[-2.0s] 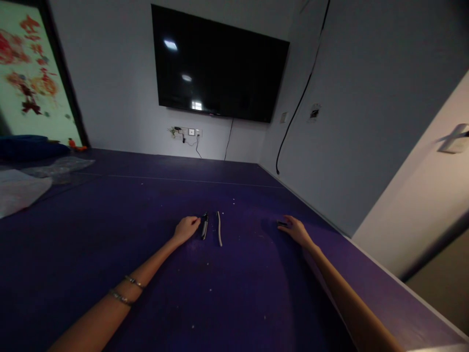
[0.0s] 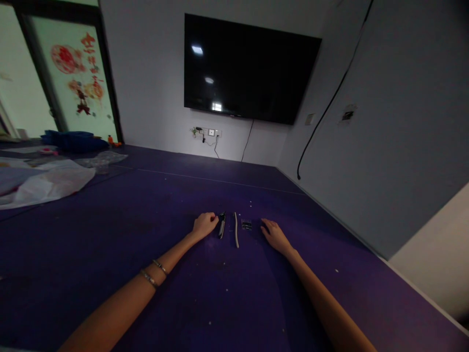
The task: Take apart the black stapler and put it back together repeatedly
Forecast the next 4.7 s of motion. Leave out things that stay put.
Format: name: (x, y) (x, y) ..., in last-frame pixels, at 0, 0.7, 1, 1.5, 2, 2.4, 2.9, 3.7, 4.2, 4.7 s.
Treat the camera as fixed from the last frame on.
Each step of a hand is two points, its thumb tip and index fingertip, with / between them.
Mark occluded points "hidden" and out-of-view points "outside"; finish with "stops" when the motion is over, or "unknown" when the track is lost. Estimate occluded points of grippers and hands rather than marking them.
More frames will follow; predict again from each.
black and grey razor handle: (222, 226) (222, 226) (222, 226) (222, 226) (223, 227) (222, 225) (216, 214) (214, 222) stops
left hand: (217, 217)/(215, 223) (200, 213)/(200, 208) (200, 213)/(200, 208) (205, 207)/(204, 204) (229, 220)/(224, 219) (226, 219)/(225, 219) (219, 208)/(220, 212) (219, 215)/(219, 219) stops

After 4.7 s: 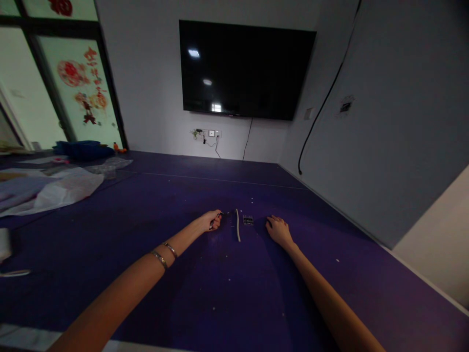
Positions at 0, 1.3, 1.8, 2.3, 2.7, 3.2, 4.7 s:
black and grey razor handle: (216, 219) (229, 206) stops
white toothbrush: (238, 226) (238, 226) (238, 226) (237, 224) (242, 216) (256, 192) (250, 200)
left hand: (222, 212)/(220, 216) (232, 199)/(234, 201) (233, 200)/(229, 199) (235, 204)/(231, 203) (235, 205)/(231, 203) (236, 206)/(231, 203) (239, 209)/(234, 206)
right hand: (267, 223)/(267, 219) (267, 223)/(267, 218) (252, 218)/(252, 220) (236, 225)/(239, 228) (242, 217)/(244, 223) (263, 198)/(258, 195) (259, 201)/(256, 200)

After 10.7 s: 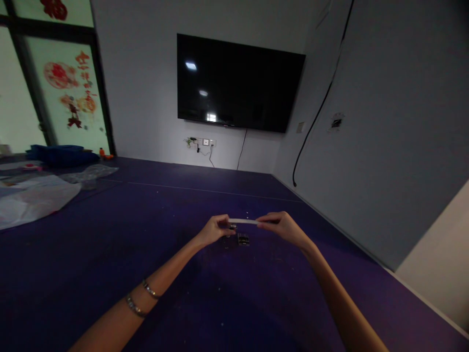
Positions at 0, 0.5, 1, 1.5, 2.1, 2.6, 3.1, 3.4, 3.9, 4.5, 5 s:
black and grey razor handle: (230, 228) (225, 224) (226, 220) (228, 222) (229, 221) (229, 220) (229, 221) (229, 223) (230, 224) (233, 231) (237, 238)
white toothbrush: (251, 222) (256, 205) (248, 230) (249, 233) (245, 238) (240, 242) (253, 227) (253, 222) (249, 226) (252, 229) (251, 231)
left hand: (237, 234)/(231, 229) (233, 220)/(227, 221) (229, 217)/(231, 222) (231, 220)/(232, 224) (231, 221)/(233, 224) (234, 223)/(232, 222) (231, 220)/(234, 223) (233, 223)/(234, 225) (233, 224)/(235, 226) (238, 226)/(238, 230) (240, 229)/(243, 233)
right hand: (259, 225)/(255, 223) (260, 214)/(256, 206) (250, 235)/(249, 228) (249, 240)/(246, 231) (245, 242)/(244, 232) (241, 247)/(240, 236) (254, 232)/(251, 227) (258, 225)/(257, 240) (255, 231)/(255, 245) (256, 233)/(255, 246) (257, 235)/(257, 248)

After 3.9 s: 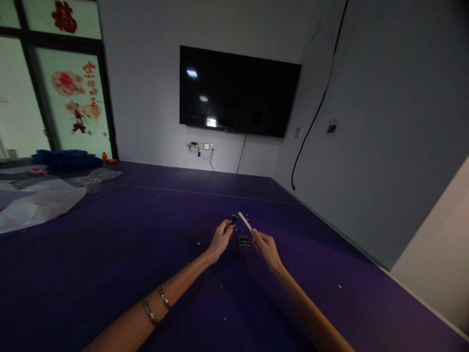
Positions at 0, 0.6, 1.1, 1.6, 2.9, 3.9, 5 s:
black and grey razor handle: (231, 225) (234, 232) (237, 238) (234, 232) (229, 229) (232, 235) (229, 233)
white toothbrush: (249, 227) (251, 230) (251, 231) (255, 230) (253, 231) (240, 241) (239, 240)
left hand: (234, 225)/(235, 227) (238, 227)/(238, 231) (241, 230)/(243, 233) (239, 225)/(240, 229) (233, 228)/(237, 227) (234, 228)/(236, 230) (234, 225)/(233, 228)
right hand: (255, 231)/(255, 245) (256, 233)/(255, 246) (256, 235)/(256, 248) (259, 234)/(259, 247) (261, 233)/(257, 234) (241, 244)/(238, 254) (239, 244)/(237, 251)

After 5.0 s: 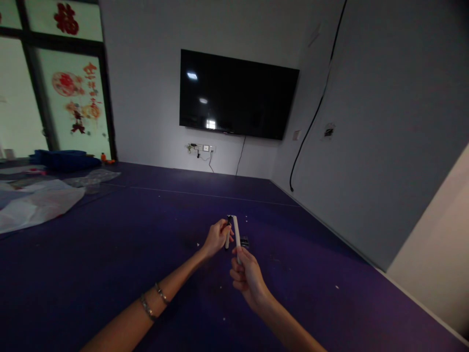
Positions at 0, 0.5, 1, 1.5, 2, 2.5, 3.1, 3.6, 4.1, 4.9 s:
white toothbrush: (237, 241) (242, 223) (243, 225) (242, 226) (247, 224) (243, 238) (237, 258) stops
single dark razor cartridge: hidden hidden hidden hidden hidden hidden hidden hidden (242, 237) (244, 225)
right hand: (238, 245)/(236, 252) (246, 225)/(245, 232) (247, 224)/(249, 232) (246, 226)/(248, 234) (250, 227)/(249, 228) (244, 239)/(244, 246) (236, 251)/(238, 253) (245, 241)/(242, 240) (246, 237)/(243, 237) (247, 230)/(243, 226)

